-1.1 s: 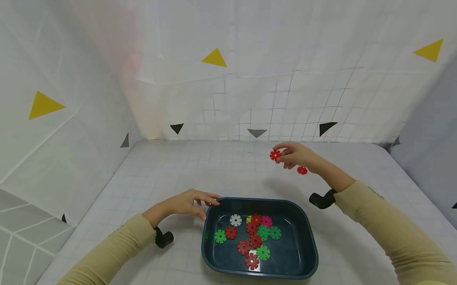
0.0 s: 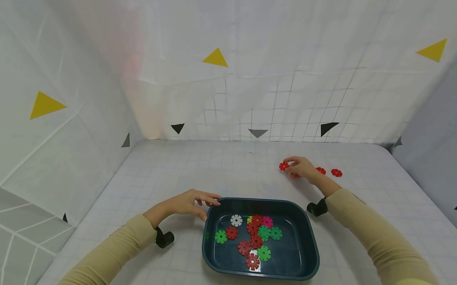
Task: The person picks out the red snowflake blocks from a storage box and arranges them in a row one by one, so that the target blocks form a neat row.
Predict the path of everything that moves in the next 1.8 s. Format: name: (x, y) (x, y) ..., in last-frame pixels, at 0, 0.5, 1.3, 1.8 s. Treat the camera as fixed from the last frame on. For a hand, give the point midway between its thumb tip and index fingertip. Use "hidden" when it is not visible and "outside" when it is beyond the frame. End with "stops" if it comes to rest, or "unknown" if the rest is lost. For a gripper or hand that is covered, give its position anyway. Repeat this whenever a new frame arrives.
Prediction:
right hand: (289, 166) (289, 169) (290, 170) (291, 151)

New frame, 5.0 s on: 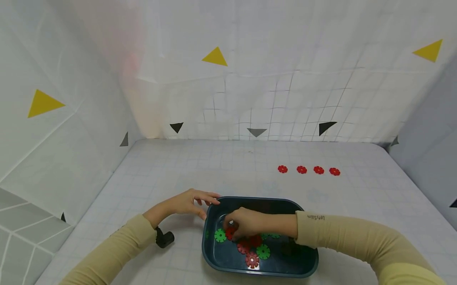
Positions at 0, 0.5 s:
red snowflake block: (231, 233) (231, 221)
right hand: (232, 236) (233, 224)

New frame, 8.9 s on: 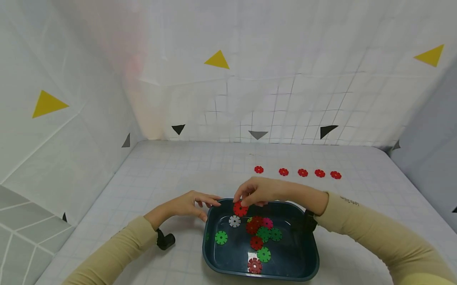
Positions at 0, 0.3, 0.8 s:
red snowflake block: (241, 208) (242, 177) (239, 155)
right hand: (242, 205) (245, 174) (243, 153)

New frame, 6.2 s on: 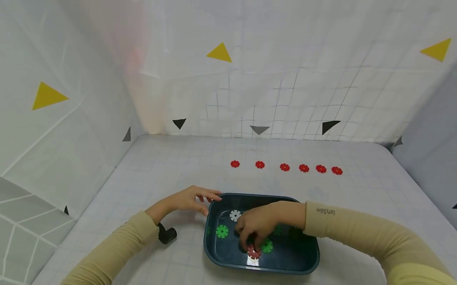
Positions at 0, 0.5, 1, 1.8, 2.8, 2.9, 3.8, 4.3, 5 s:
red snowflake block: (254, 252) (251, 245) (242, 236) (240, 210) (222, 156) (220, 151) (219, 161) stops
right hand: (256, 253) (253, 246) (246, 238) (244, 212) (226, 156) (225, 152) (223, 160) (221, 164) (229, 144)

